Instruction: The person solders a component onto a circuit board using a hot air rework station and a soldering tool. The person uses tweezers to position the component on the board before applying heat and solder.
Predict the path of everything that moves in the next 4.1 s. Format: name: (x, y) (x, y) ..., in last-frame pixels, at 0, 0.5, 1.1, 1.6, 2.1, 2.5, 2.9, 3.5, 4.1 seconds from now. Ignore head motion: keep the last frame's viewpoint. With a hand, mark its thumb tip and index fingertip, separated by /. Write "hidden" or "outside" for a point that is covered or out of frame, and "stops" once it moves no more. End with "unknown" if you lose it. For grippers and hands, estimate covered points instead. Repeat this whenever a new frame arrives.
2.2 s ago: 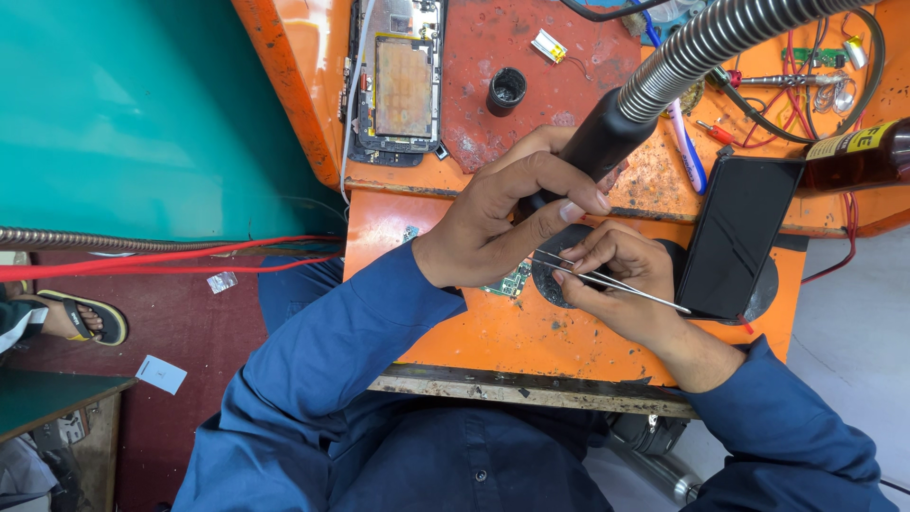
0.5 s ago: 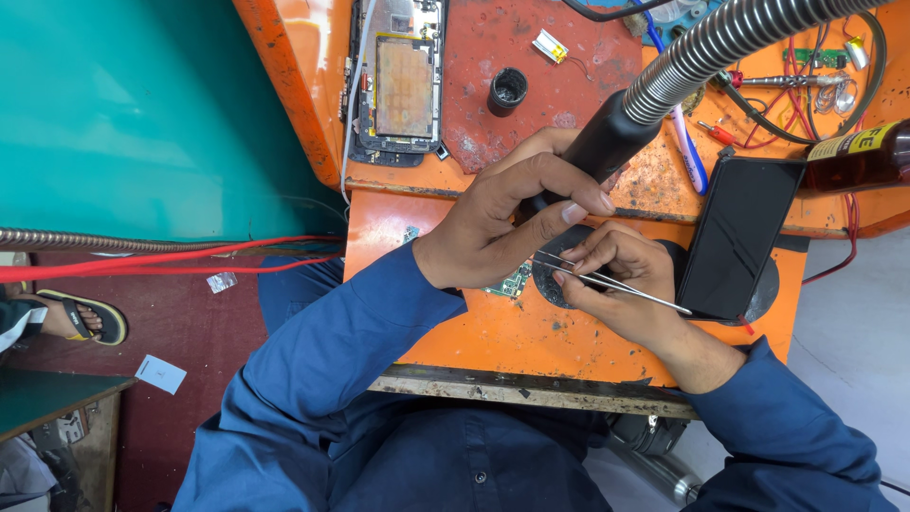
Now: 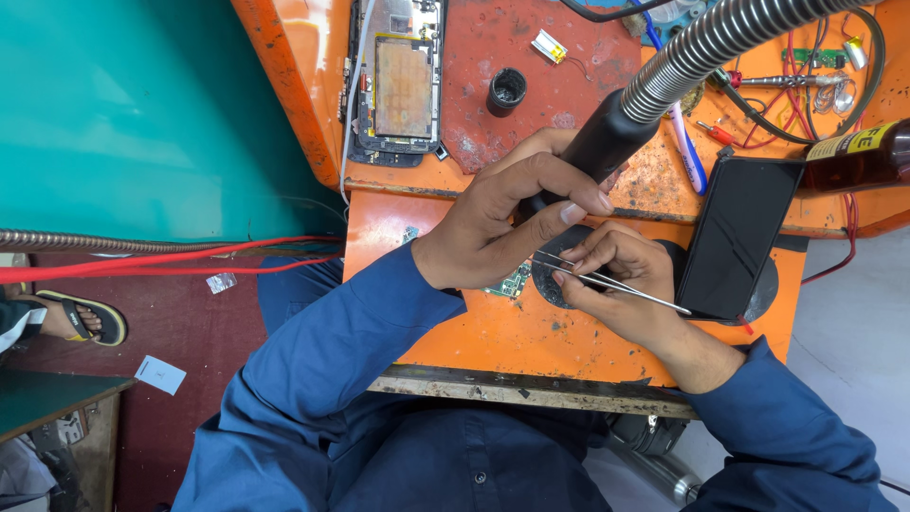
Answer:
metal tweezers: (613, 283) (613, 284) (613, 283) (633, 281) (803, 315) (766, 256) (758, 255) (778, 358) (634, 432)
right hand: (562, 277)/(581, 275) (562, 277)/(581, 275) (563, 277)/(582, 275) (584, 268)/(603, 260) (789, 261)/(818, 258) (696, 249)/(795, 238) (698, 250)/(821, 213) (723, 266)/(785, 268) (590, 424)/(536, 389)

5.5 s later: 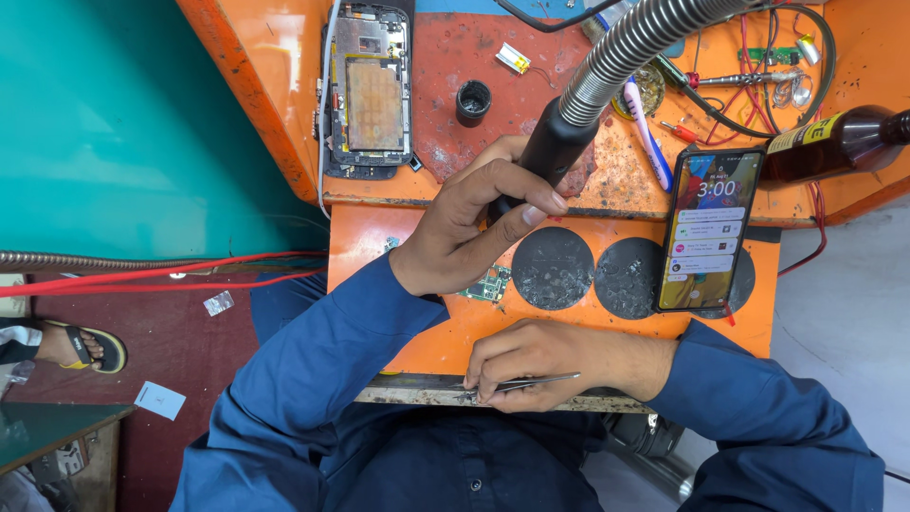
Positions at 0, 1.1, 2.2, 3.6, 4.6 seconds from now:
metal tweezers: (523, 383) (583, 349) (693, 189) (671, 154) (599, 279)
right hand: (493, 404)/(492, 400) (515, 353)/(520, 348) (678, 145)/(690, 149) (665, 131)/(664, 137) (552, 268)/(573, 267)

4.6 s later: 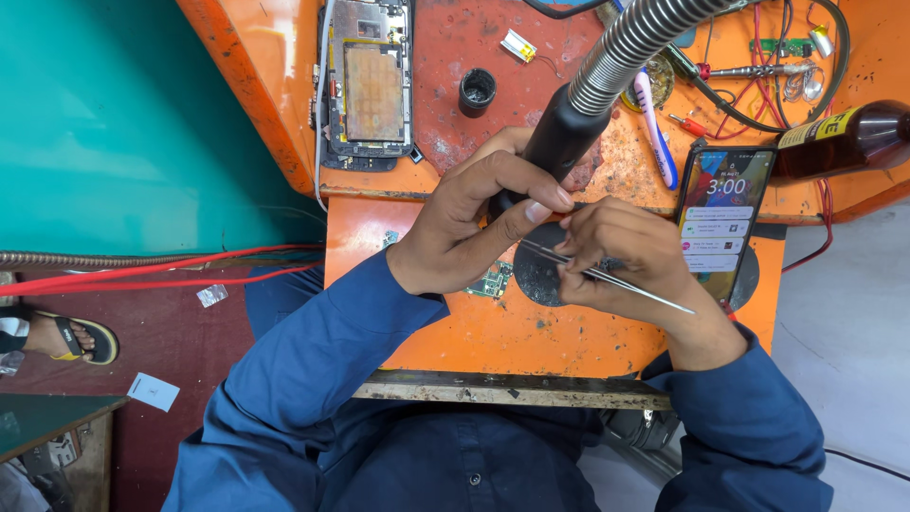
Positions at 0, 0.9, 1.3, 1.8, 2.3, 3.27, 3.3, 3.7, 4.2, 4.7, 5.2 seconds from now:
metal tweezers: (606, 277) (579, 279) (579, 278) (577, 279) (578, 278) stops
right hand: (557, 266)/(580, 265) (530, 280)/(554, 270) (529, 274)/(553, 268) (529, 277)/(551, 270) (530, 277)/(551, 269) (532, 274)/(552, 267) stops

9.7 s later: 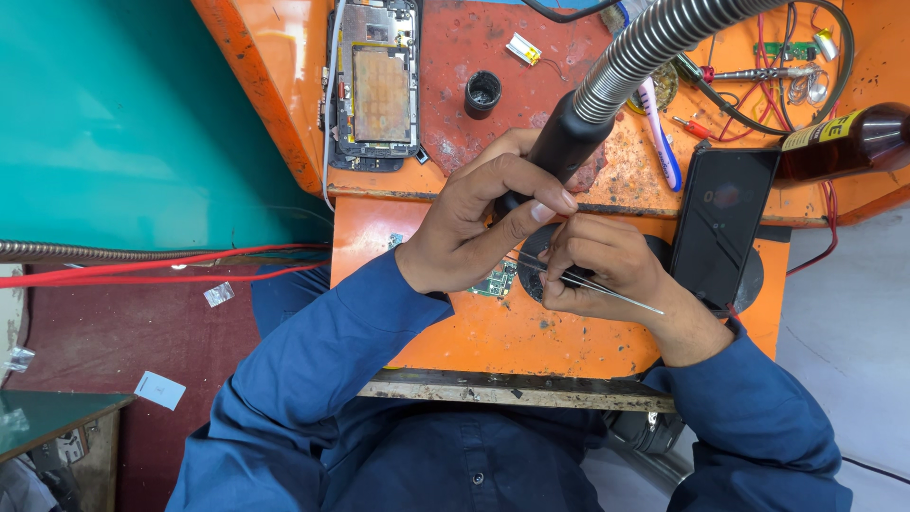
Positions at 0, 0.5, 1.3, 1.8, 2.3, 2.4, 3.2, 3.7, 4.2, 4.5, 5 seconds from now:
right hand: (538, 285)/(558, 277) (540, 284)/(558, 277) (538, 282)/(559, 276) (538, 279)/(555, 271) (539, 273)/(552, 266) (538, 273)/(552, 266) (537, 275)/(552, 269) (538, 276)/(553, 270) (539, 272)/(555, 265) stops

